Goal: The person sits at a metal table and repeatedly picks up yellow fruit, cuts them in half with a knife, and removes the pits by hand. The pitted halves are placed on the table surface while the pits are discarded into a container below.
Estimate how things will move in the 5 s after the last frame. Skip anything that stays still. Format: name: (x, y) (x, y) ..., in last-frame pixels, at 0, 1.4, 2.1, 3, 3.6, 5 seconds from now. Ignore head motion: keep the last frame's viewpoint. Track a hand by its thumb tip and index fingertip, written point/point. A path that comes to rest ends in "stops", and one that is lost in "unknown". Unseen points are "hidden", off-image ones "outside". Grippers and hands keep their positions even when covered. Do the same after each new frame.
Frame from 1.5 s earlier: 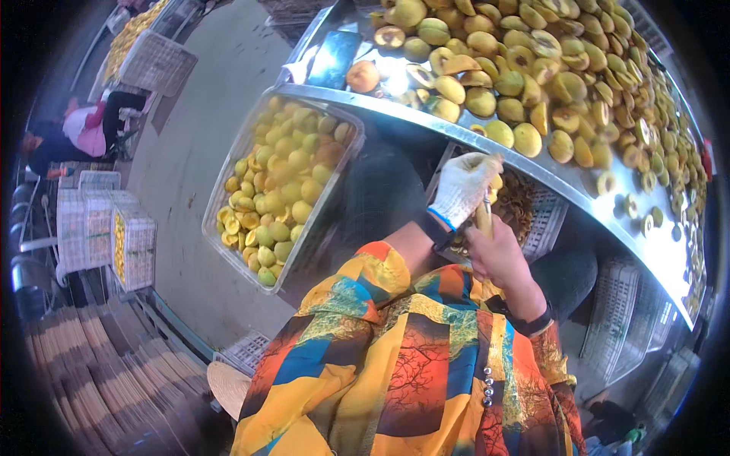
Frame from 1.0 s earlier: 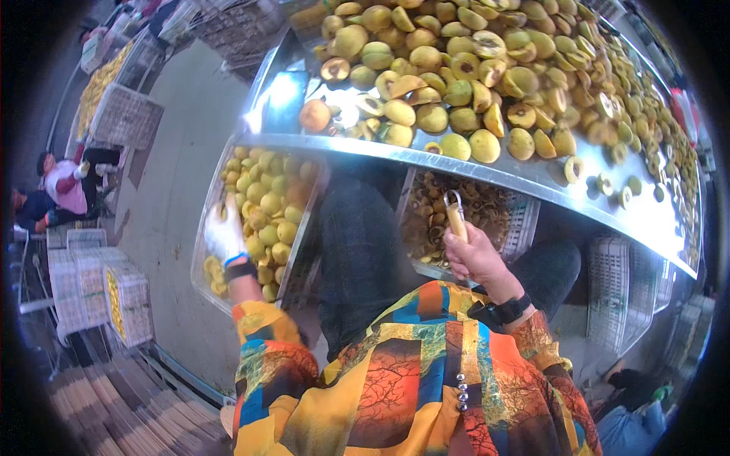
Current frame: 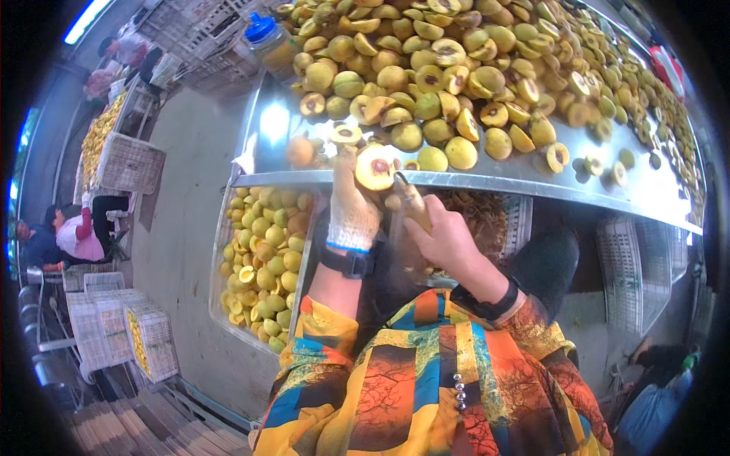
wooden-handled pitting knife: (412, 199) (419, 217) (429, 210) (420, 237) (437, 228) (417, 211)
yellow peach half: (376, 168) (408, 190) (416, 188) (423, 211) hidden hidden
yellow peach half: (346, 133) (346, 133) (346, 133) (346, 133) (346, 133) (402, 196)
left hand: (340, 147)/(374, 142) (388, 167)/(405, 168) (387, 166)/(412, 165) (417, 174)/(430, 190) (285, 177)/(263, 172) (368, 175)/(393, 174)
right hand: (406, 223)/(424, 212) (418, 243)/(434, 236) (432, 234)/(445, 228) (411, 260)/(423, 258) (434, 247)/(446, 238) (416, 236)/(434, 228)

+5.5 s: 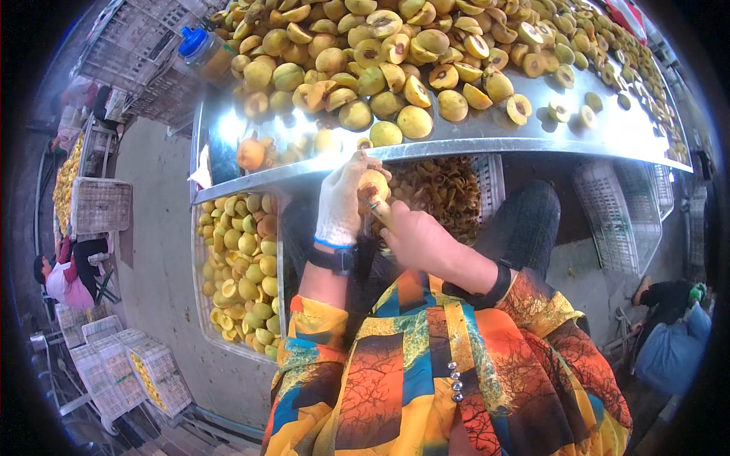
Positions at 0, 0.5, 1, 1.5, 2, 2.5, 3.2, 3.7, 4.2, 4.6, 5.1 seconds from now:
wooden-handled pitting knife: (382, 212) (381, 218) (376, 212) (389, 217) (400, 183) (388, 183) (389, 201) (390, 214) (390, 217) (390, 221) (385, 217)
yellow peach half: (372, 188) (378, 195) (319, 196) hidden hidden hidden hidden hidden hidden hidden hidden
yellow peach half: (327, 141) (327, 141) (327, 141) (325, 136) (322, 131) (367, 173) (371, 181) (386, 189) (389, 195) (391, 201) (372, 193)
left hand: (351, 153)/(373, 160) (362, 163)/(372, 174) (320, 182)/(329, 181) (342, 136)/(324, 133) (314, 120)/(310, 114) (319, 148)/(358, 142) (342, 143)/(375, 155) (377, 161)/(386, 168) (379, 166)/(390, 176) (388, 173)/(396, 182) (353, 168)/(374, 174)
right hand: (385, 232)/(398, 222) (382, 238)/(394, 229) (378, 246)/(374, 243) (393, 235)/(405, 223) (391, 203)/(402, 187) (397, 207)/(407, 192) (394, 223)/(404, 216) (392, 236)/(400, 230) (394, 241)/(400, 237) (396, 246)/(403, 242) (387, 247)/(387, 243)

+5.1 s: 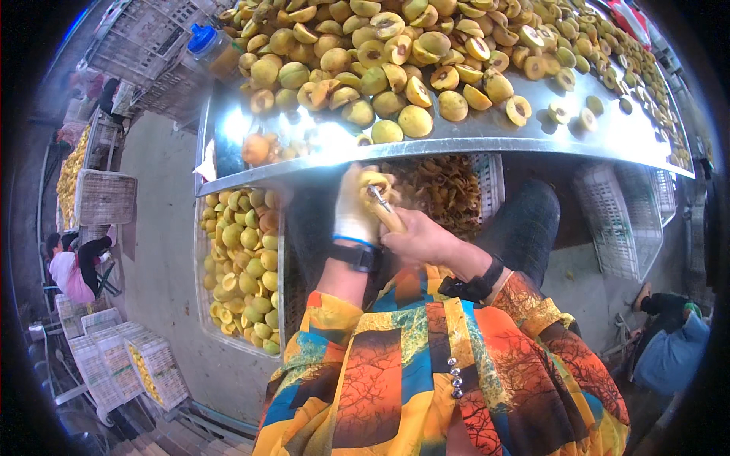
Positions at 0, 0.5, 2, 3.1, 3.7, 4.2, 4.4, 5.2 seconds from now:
wooden-handled pitting knife: (384, 211) (391, 204) (376, 183) (382, 203) (366, 210) (393, 213) (402, 215) (414, 202)
yellow peach half: (322, 95) (322, 95) (363, 176) (366, 180) (352, 181) (274, 203) hidden hidden
yellow peach half: hidden hidden hidden (350, 97) (350, 97) (350, 97) (350, 97) (331, 122)
left hand: (355, 164)/(376, 170) (284, 127)/(267, 112) (346, 165)/(373, 170) (343, 157)/(364, 153) (327, 154)/(350, 163) (247, 183)/(269, 184) (224, 238)/(216, 238) (312, 105)/(331, 111)
right hand: (386, 240)/(386, 237) (398, 225)/(407, 210) (379, 203)/(392, 193) (383, 227)/(394, 218) (365, 238)/(367, 233) (401, 228)/(407, 217) (408, 233)/(414, 221) (408, 228)/(415, 224)

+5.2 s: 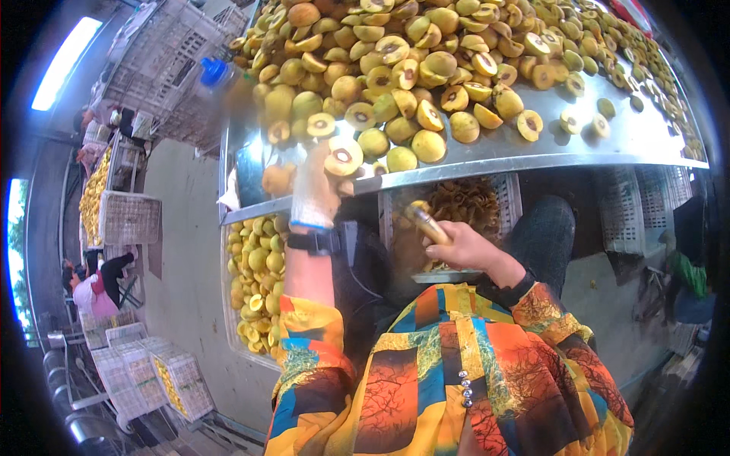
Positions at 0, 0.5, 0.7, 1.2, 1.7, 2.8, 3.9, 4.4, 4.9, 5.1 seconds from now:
wooden-handled pitting knife: (430, 226) (411, 208) hidden hidden hidden (424, 235) (412, 245) (412, 241) (408, 241) (400, 232)
yellow peach half: (342, 156) (383, 227) hidden hidden hidden (402, 230) (384, 239) (394, 231) (392, 230) (393, 218)
left hand: (322, 140)/(342, 143) (353, 189)/(387, 204) (375, 205)/(401, 215) (353, 202)/(388, 204) (386, 223)/(384, 206) (404, 223)/(401, 220) (348, 207)/(384, 214) (354, 204)/(388, 207) (371, 188)/(398, 206) (361, 192)/(389, 198)
right hand: (425, 252)/(433, 246) (398, 225)/(405, 204) (401, 232)/(407, 216) (399, 256)/(400, 241) (430, 239)/(435, 232) (446, 245)/(448, 234) (416, 261)/(435, 250) (413, 259)/(431, 254) (409, 261)/(425, 255) (404, 257)/(416, 254)

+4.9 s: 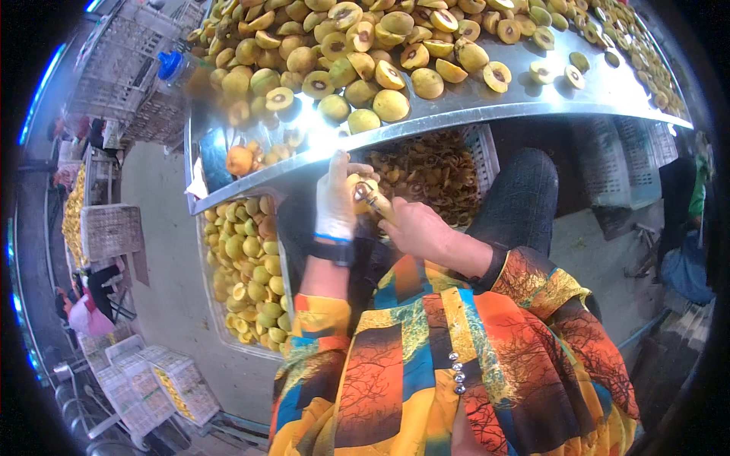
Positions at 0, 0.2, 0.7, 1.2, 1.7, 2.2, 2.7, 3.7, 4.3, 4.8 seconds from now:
wooden-handled pitting knife: (380, 204) (371, 195) (371, 198) (378, 204) (380, 208) (390, 194) (387, 159) (393, 148) (394, 171) (393, 181)
yellow peach half: (362, 193) (358, 179) (359, 177) (373, 183) hidden hidden hidden hidden hidden hidden
yellow peach half: (333, 108) (333, 108) (333, 108) (333, 108) (333, 108) (329, 109) (323, 111) (369, 158) (374, 158) (375, 159)
left hand: (336, 152)/(366, 168) (324, 156)/(355, 160) (333, 154)/(353, 154) (360, 152)/(376, 161) (241, 246)/(230, 247) (346, 110)/(329, 105) (293, 113)/(318, 92) (326, 141)/(359, 135) (330, 144)/(364, 135) (350, 136)/(374, 136)
right hand: (384, 224)/(400, 218) (378, 221)/(390, 217) (373, 220)/(386, 212) (375, 232)/(378, 231) (384, 226)/(394, 218) (388, 212)/(397, 203) (387, 181)/(404, 170) (386, 170)/(406, 161) (397, 198)/(414, 189) (395, 204)/(406, 196)

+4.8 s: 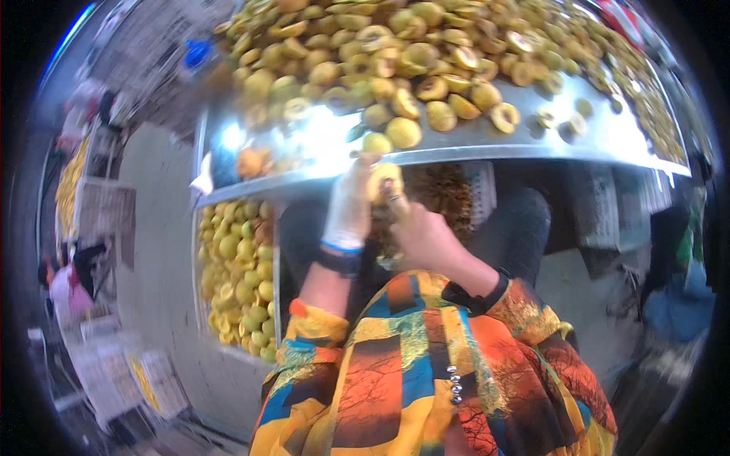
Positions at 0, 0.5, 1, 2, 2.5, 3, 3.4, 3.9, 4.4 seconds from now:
wooden-handled pitting knife: (397, 205) (400, 222) (399, 223) (392, 183) (408, 179) (384, 206) (385, 210) (390, 218) (385, 222)
yellow peach half: (384, 182) (405, 190) (244, 244) hidden hidden hidden hidden hidden hidden
yellow peach half: (376, 145) (376, 145) (376, 145) (354, 170) (391, 195) (363, 187) (371, 195) (383, 196) (389, 201)
left hand: (365, 158)/(386, 161) (395, 168)/(405, 176) (229, 225)/(234, 225) (312, 145)/(350, 143) (371, 167)/(389, 157) (321, 167)/(358, 165) (333, 172)/(369, 172) (357, 166)/(382, 172) (381, 168)/(397, 183)
right hand: (396, 227)/(407, 221) (392, 246)/(399, 243) (402, 246)/(409, 237) (394, 209)/(409, 202) (391, 194)/(397, 183) (381, 226)/(400, 219) (388, 236)/(403, 229) (392, 243)/(401, 234) (385, 250)/(386, 242)

